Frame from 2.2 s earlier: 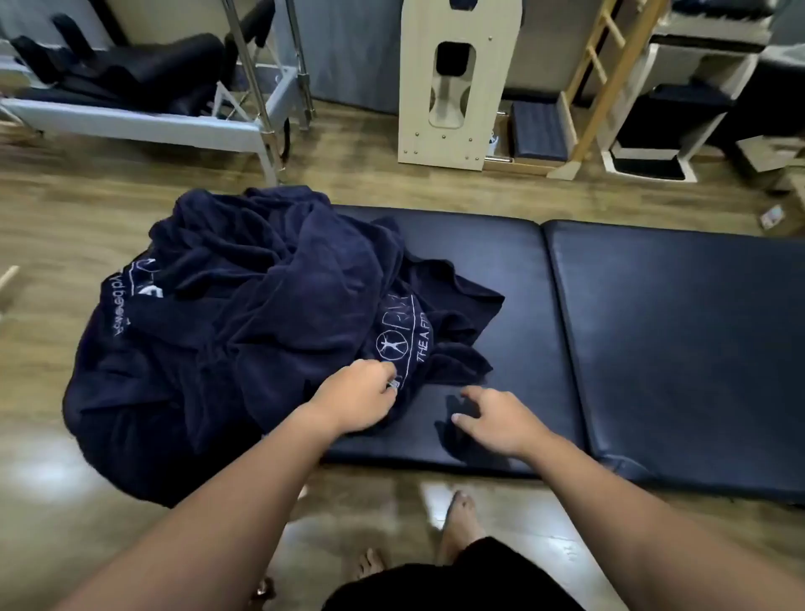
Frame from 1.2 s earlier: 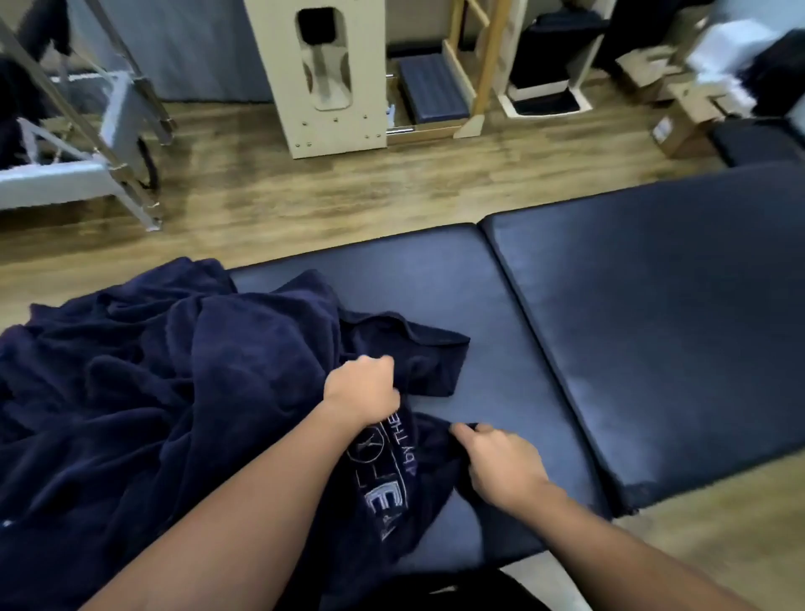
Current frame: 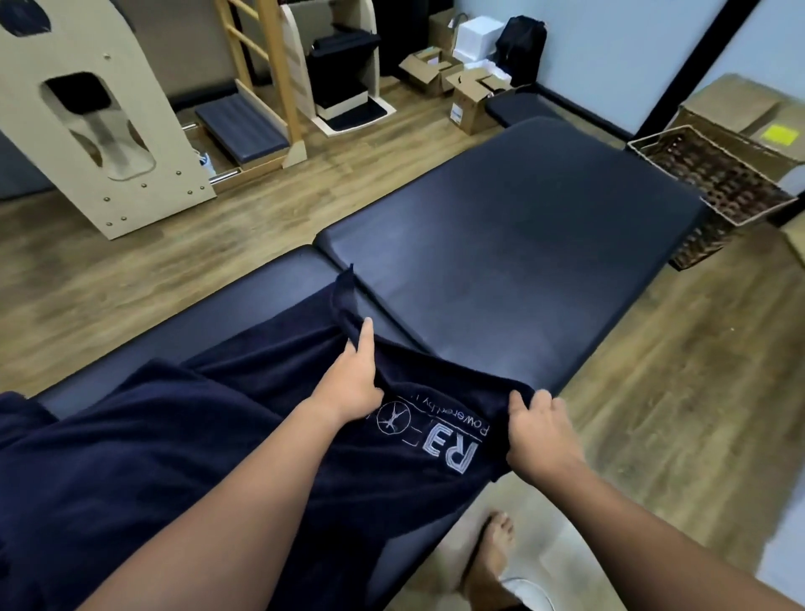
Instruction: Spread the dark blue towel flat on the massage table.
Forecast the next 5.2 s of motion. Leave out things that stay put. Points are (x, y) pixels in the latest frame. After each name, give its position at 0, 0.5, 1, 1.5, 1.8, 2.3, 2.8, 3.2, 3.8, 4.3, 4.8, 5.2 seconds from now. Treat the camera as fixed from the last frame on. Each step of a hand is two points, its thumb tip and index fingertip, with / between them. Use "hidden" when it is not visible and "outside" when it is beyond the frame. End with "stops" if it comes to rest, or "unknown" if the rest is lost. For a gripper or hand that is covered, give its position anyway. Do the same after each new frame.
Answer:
dark blue towel with white logo: (252, 460) (420, 378) (510, 279) (560, 206) (601, 179) (601, 189) (577, 247) (557, 271) (549, 274) (533, 247) (512, 223) (500, 218)
left hand: (372, 390)/(366, 314) (500, 316)/(480, 249) (553, 249)/(528, 197) (583, 194)/(563, 146) (608, 165)/(588, 119) (613, 186)/(602, 166) (597, 267)/(554, 256) (584, 273)/(541, 255) (546, 250)/(514, 242) (522, 221)/(484, 215) (503, 207)/(466, 187) (492, 194)/(456, 175)
right hand: (518, 444)/(518, 397) (621, 373)/(612, 339) (667, 292)/(651, 267) (685, 233)/(675, 221) (701, 207)/(693, 190) (691, 212)/(676, 196) (653, 229)/(625, 208) (636, 260)/(610, 242) (603, 234)/(582, 215) (532, 174)/(518, 160) (512, 140)/(510, 141) (507, 153)/(500, 138)

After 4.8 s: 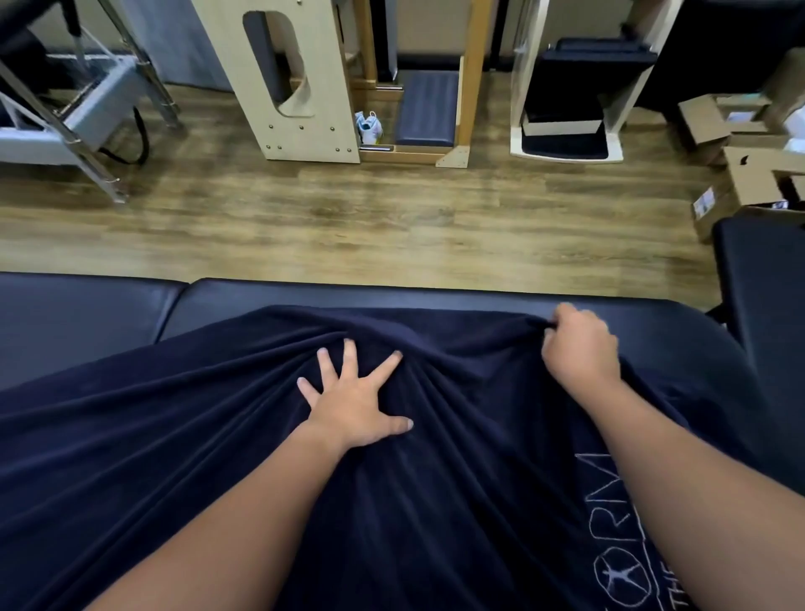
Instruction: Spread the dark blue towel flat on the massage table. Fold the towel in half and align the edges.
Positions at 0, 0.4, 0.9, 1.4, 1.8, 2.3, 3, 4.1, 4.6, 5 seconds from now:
dark blue towel with white logo: (340, 472) (353, 446) (374, 420) (440, 413) (450, 412) (446, 446) (347, 555) outside outside outside
left hand: (414, 424)/(398, 349) (428, 387)/(407, 321) (525, 456)/(532, 362) (524, 456)/(573, 355) (524, 452)/(576, 351) (520, 453)/(570, 357) outside outside outside outside
right hand: (557, 329)/(558, 325) (542, 340)/(557, 308) (591, 403)/(605, 376) (701, 356)/(684, 345) (677, 329)/(675, 312) (629, 481)/(649, 438) outside outside outside outside

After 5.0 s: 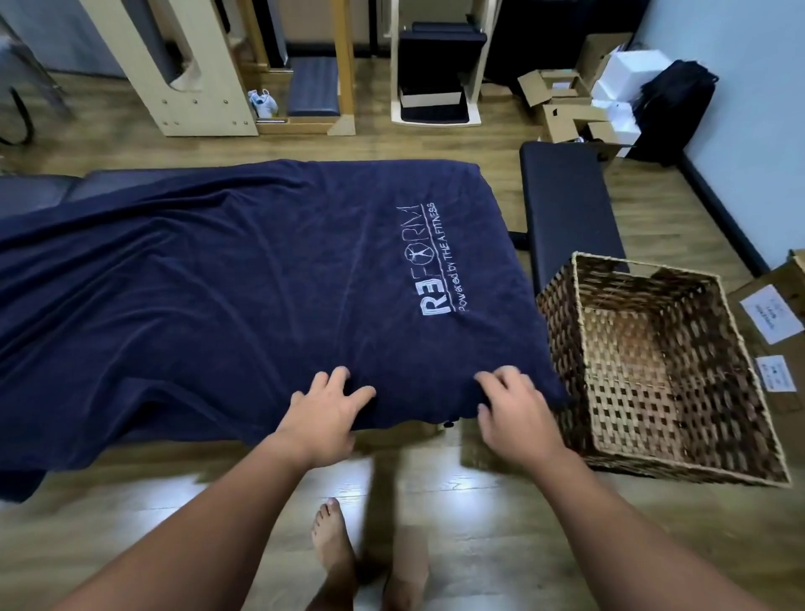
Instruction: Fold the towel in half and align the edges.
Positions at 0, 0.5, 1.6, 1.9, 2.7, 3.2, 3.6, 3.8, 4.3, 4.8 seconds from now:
dark blue towel with white logo: (239, 309) (192, 320) (110, 319) (122, 303) (101, 268) (93, 248) (86, 245) (71, 251) outside outside
left hand: (352, 428)/(370, 391) (148, 473)/(155, 438) (31, 406)/(29, 359) (45, 351)/(31, 311) (31, 235)/(8, 206) (22, 202)/(18, 184) outside outside outside outside
right hand: (482, 412)/(481, 387) (287, 439)/(286, 417) (140, 380)/(150, 357) (127, 321)/(141, 310) (127, 203)/(122, 195) (90, 209)/(104, 185) (46, 267)/(61, 238) (2, 310)/outside outside outside

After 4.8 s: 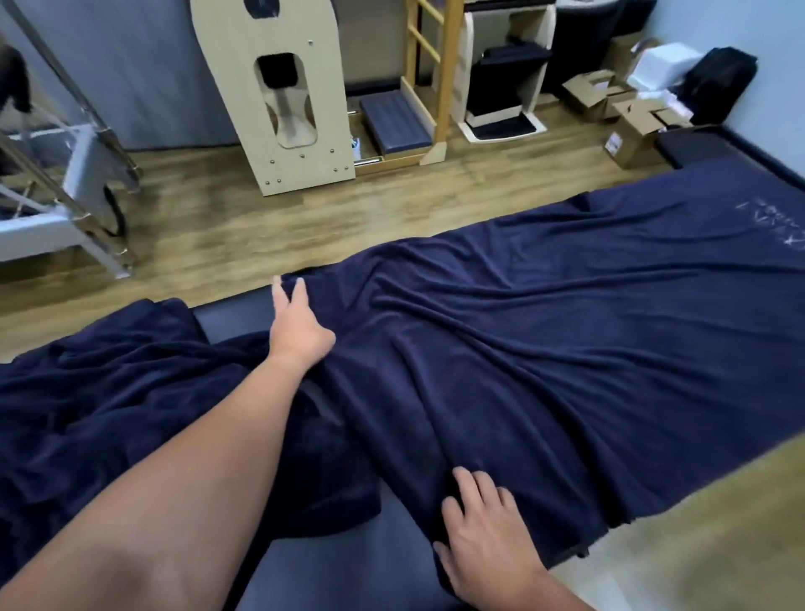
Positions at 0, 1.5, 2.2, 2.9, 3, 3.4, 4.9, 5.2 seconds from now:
dark blue towel with white logo: (560, 340) (512, 367) (618, 349) (727, 306) (730, 294) (777, 276) (784, 255) (802, 255)
left hand: (314, 336)/(300, 280) (272, 309)/(273, 283) (486, 236)/(453, 187) (642, 187)/(611, 135) (655, 183)/(630, 131) (715, 165)/(687, 119) outside outside
right hand: (441, 573)/(462, 529) (460, 565)/(442, 540) (750, 500)/(728, 422) outside outside outside outside outside

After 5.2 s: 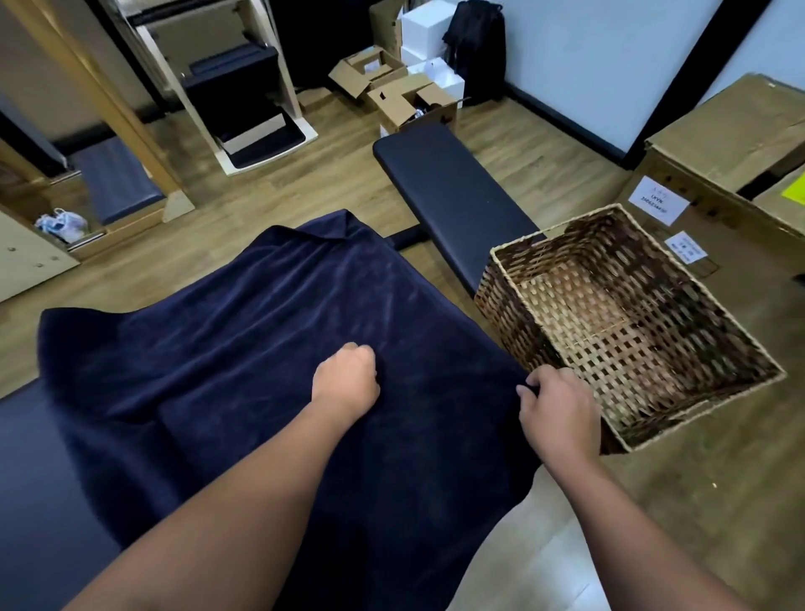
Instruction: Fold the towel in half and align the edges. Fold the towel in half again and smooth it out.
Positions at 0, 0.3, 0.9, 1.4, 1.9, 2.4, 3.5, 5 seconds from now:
dark blue towel with white logo: (302, 409) (301, 408) (323, 417) (298, 462) (290, 473) (268, 491) (248, 518) (269, 370)
left hand: (366, 367)/(362, 371) (388, 370)/(391, 367) (186, 573)/(174, 532) outside outside outside outside (234, 393)/(197, 321)
right hand: (524, 388)/(530, 389) (534, 393)/(538, 378) (301, 561)/(281, 497) outside/(225, 548) outside/(215, 560) outside/(210, 563) outside (254, 277)/(261, 244)

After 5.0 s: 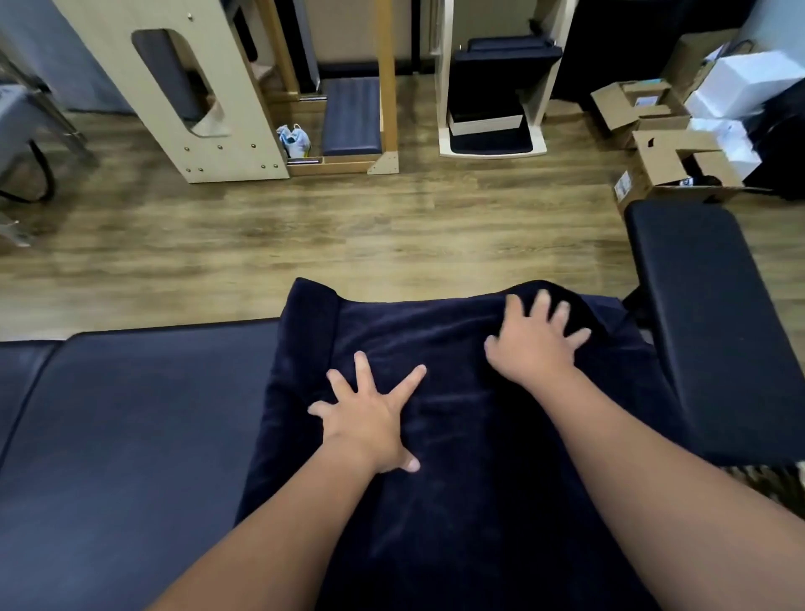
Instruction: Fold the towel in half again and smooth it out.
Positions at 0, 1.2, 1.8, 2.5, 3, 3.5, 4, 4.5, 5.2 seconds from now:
dark blue towel with white logo: (465, 460) (448, 455) (433, 452) (407, 457) (400, 461) (400, 470) (405, 492) (408, 511) (425, 597)
left hand: (419, 461)/(421, 360) (308, 331)/(319, 313) (274, 331)/(264, 340) (225, 292)/(223, 300) (221, 389)/(184, 388) (160, 435)/(141, 451) (158, 531)/(156, 517) (151, 586)/(125, 596) outside
right hand: (494, 336)/(515, 299) (378, 380)/(371, 319) (366, 397)/(358, 328) (352, 404)/(352, 339) (303, 394)/(323, 334) (318, 373)/(337, 328) (288, 487)/(291, 438) (246, 553)/(254, 477) outside

